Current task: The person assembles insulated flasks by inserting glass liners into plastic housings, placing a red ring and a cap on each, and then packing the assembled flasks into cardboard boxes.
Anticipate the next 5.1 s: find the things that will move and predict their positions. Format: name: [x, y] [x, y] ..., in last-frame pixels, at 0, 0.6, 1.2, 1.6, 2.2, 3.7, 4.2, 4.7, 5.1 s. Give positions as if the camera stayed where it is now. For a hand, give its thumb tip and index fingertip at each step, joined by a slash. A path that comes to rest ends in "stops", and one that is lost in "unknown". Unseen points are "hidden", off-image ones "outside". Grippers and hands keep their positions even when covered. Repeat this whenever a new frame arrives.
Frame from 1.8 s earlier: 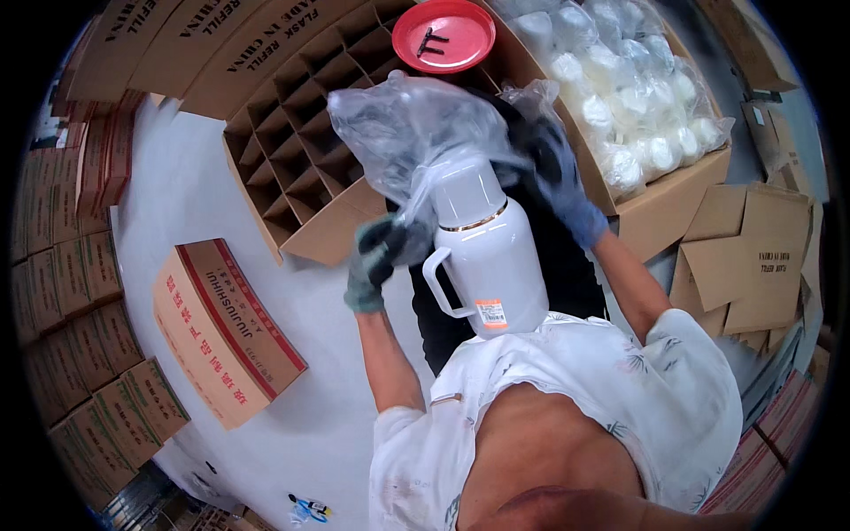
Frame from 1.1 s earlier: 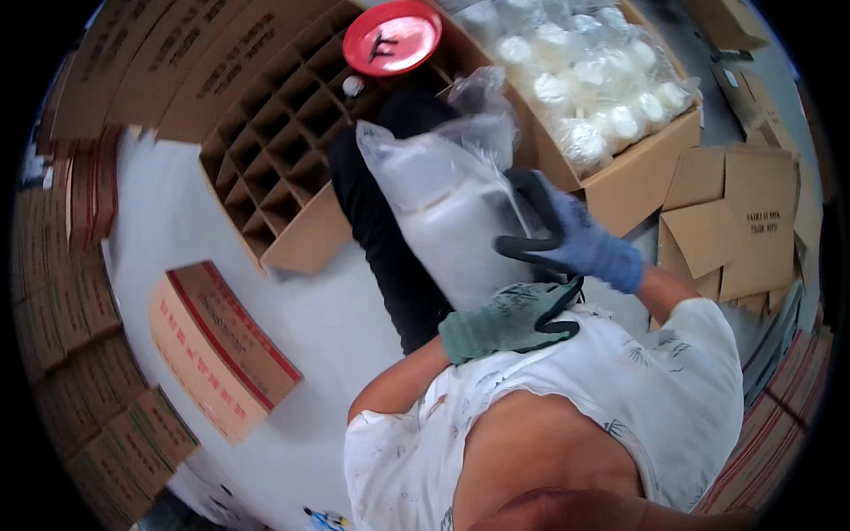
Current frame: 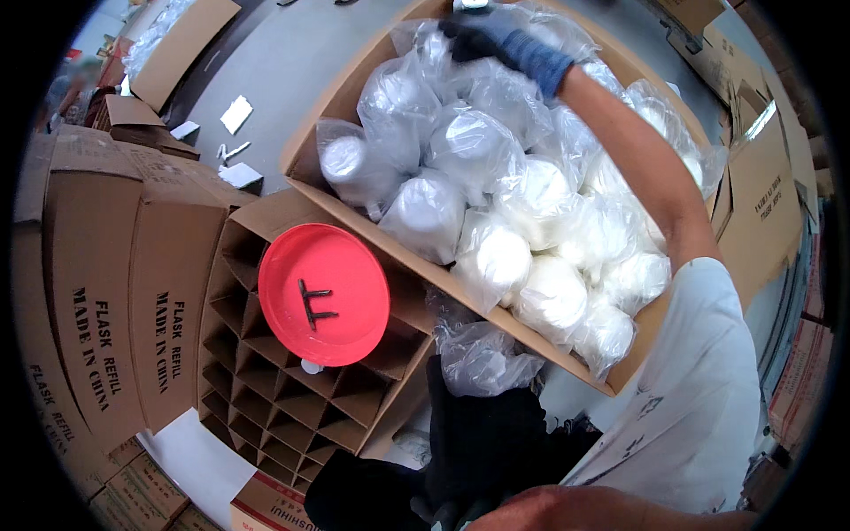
white insulated flask: [471, 7] [482, 8] hidden outside outside outside stops
white flask cup cap: hidden hidden [299, 188] [497, 406] [349, 291] [333, 287] stops
round white flask base: hidden hidden hidden hidden outside outside outside [348, 450] [357, 468]
silver glass liner: [312, 366] [312, 366] [312, 366] [312, 366] [312, 366] hidden hidden hidden [293, 458]
right hand: [472, 16]/[472, 17] [483, 44]/[471, 24] unknown

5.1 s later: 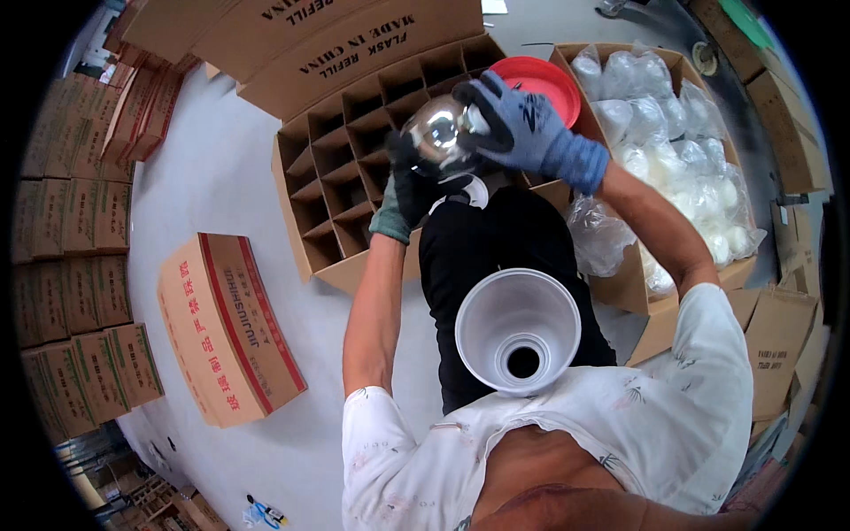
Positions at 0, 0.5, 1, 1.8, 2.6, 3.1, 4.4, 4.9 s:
white insulated flask: [518, 332] [531, 347] [467, 355] [486, 340] [503, 263] [491, 236] [541, 335] [541, 335]
round white flask base: [465, 195] [465, 195] [465, 195] [465, 195] hidden hidden [448, 171] [552, 179]
silver glass liner: [442, 135] [472, 303] hidden hidden hidden hidden [548, 316] [548, 316]
left hand: [400, 143]/[437, 138] [461, 312]/[437, 247] [416, 346]/[410, 320] [462, 342]/[457, 319] [430, 298]/[424, 278] [459, 262]/[452, 244] [435, 180]/[439, 187] [548, 238]/[535, 166]
right hand: [468, 139]/[462, 89] [586, 352]/[596, 298] [553, 436]/[544, 362] [547, 407]/[566, 315] [620, 292]/[664, 181] [531, 232]/[560, 133] [548, 179]/[541, 146] [557, 156]/[524, 128]

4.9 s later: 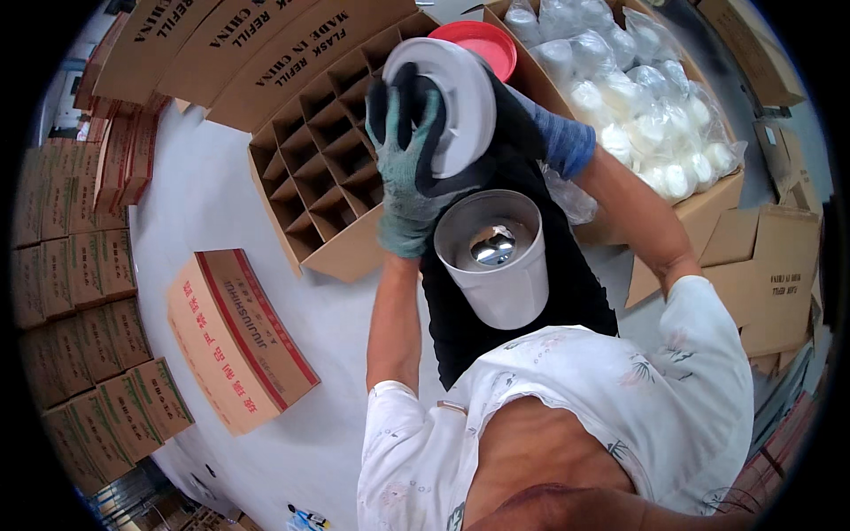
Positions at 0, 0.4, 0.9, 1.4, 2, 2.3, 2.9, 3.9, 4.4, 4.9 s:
white insulated flask: [498, 269] [498, 269] [498, 269] [498, 269] [498, 269] [504, 280] [527, 291] [538, 296] [529, 304] [534, 284]
round white flask base: [441, 106] [486, 140] [514, 115] [469, 156] [475, 177] [509, 241] [571, 278] [616, 276] [597, 303] [614, 305]
left hand: [468, 166]/[427, 102] [455, 163]/[439, 99] [490, 179]/[497, 108] [479, 173]/[442, 99] [463, 235]/[465, 157] [479, 279]/[488, 225] [481, 258]/[475, 228] [480, 280]/[491, 270] [463, 272]/[465, 262] [460, 255]/[466, 245]
right hand: [454, 89]/[426, 77] [494, 140]/[457, 147] [465, 126]/[433, 88] [468, 131]/[431, 119] [492, 136]/[467, 126] [502, 197]/[478, 173] [566, 262]/[557, 220] [590, 255]/[570, 211] [589, 295]/[547, 236] [607, 290]/[561, 204]

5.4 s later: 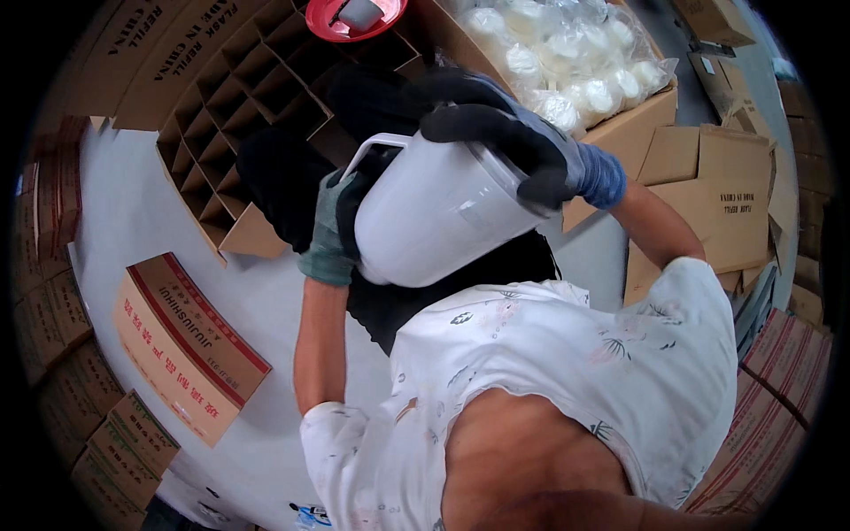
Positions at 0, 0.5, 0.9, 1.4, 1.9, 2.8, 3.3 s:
white insulated flask: [438, 210] [442, 168] [428, 158] [330, 116] [234, 118] [236, 35] [282, 211]
white flask cup cap: [360, 15] [360, 15] [360, 15] [360, 15] outside [324, 89] hidden
round white flask base: [499, 162] [509, 125] [488, 100] [395, 72] [193, 71] outside [276, 174]
left hand: [360, 193]/[359, 172] [362, 151]/[359, 131] [353, 146]/[365, 137] [246, 135]/[247, 106] [253, 172]/[237, 155] [226, 122]/[214, 112] [218, 221]/[227, 208]
right hand: [491, 196]/[425, 120] [502, 117]/[464, 73] [501, 120]/[461, 59] [397, 23]/[366, 19] [359, 13]/outside [324, 66]/[299, 63] [359, 15]/[350, 5]

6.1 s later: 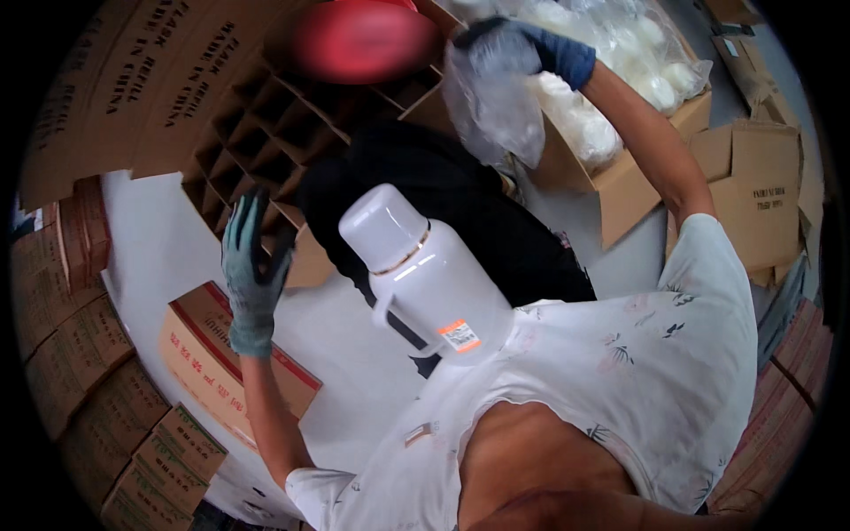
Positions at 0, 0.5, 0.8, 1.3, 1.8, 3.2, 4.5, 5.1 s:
white insulated flask: [432, 281] [432, 281] [432, 281] [432, 281] [443, 278] outside hidden hidden
clear plastic bag: [494, 100] [232, 13] [247, 70] [279, 148] [420, 254] outside hidden hidden
red plastic basin: [363, 40] [363, 40] [363, 40] [363, 40] [363, 40] [363, 40] outside hidden
two-pronged metal key tool: hidden [372, 46] [372, 46] [372, 46] [372, 46] [372, 46] outside hidden
cardboard box with grid dividers: [299, 133] [299, 133] [299, 133] [299, 133] [299, 133] [299, 133] [274, 130] [250, 166]
left hand: [289, 236]/[267, 199] [329, 79]/[268, 47] [229, 66]/[240, 63] [253, 205]/[277, 179] [430, 380]/[433, 351] [354, 110]/[352, 106] [258, 136]/[269, 122] [305, 153]/[301, 138]
right hand: [484, 63]/[466, 60] outside outside [382, 87]/[372, 68] [514, 257]/[497, 241] outside outside unknown

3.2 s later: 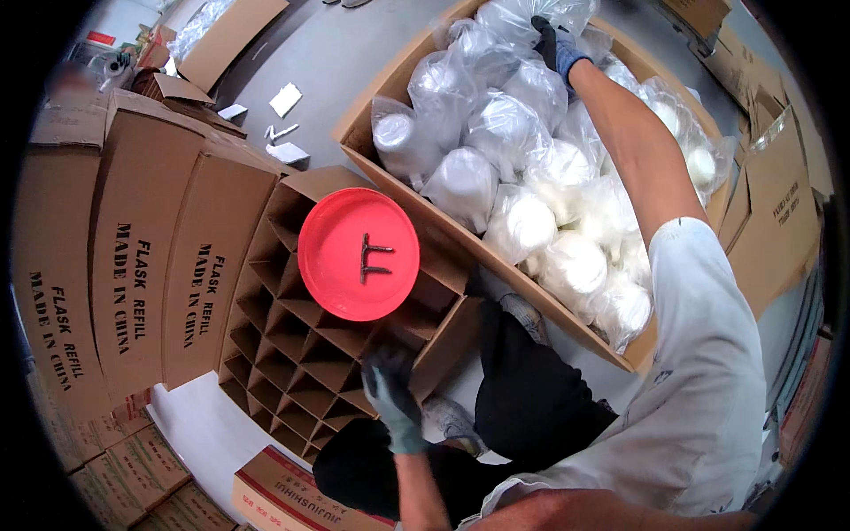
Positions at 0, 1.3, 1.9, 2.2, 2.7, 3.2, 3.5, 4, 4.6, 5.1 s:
red plastic basin: [359, 254] [233, 174] [176, 32] hidden hidden hidden hidden hidden hidden hidden
two-pronged metal key tool: [372, 259] [264, 193] [193, 42] hidden hidden hidden hidden hidden hidden hidden
cardboard box with grid dividers: [339, 332] [319, 355] [314, 364] [319, 358] [348, 336] [363, 345] [365, 345] [401, 447] [96, 387] [738, 363]
left hand: [381, 366]/[376, 350] [302, 433]/[303, 408] [351, 423]/[338, 401] [359, 408]/[342, 389] [443, 434]/[414, 406] [404, 430]/[381, 413] [391, 426]/[386, 422] outside unknown
right hand: [519, 23]/[519, 32] [306, 173]/[327, 220] outside/[198, 21] unknown

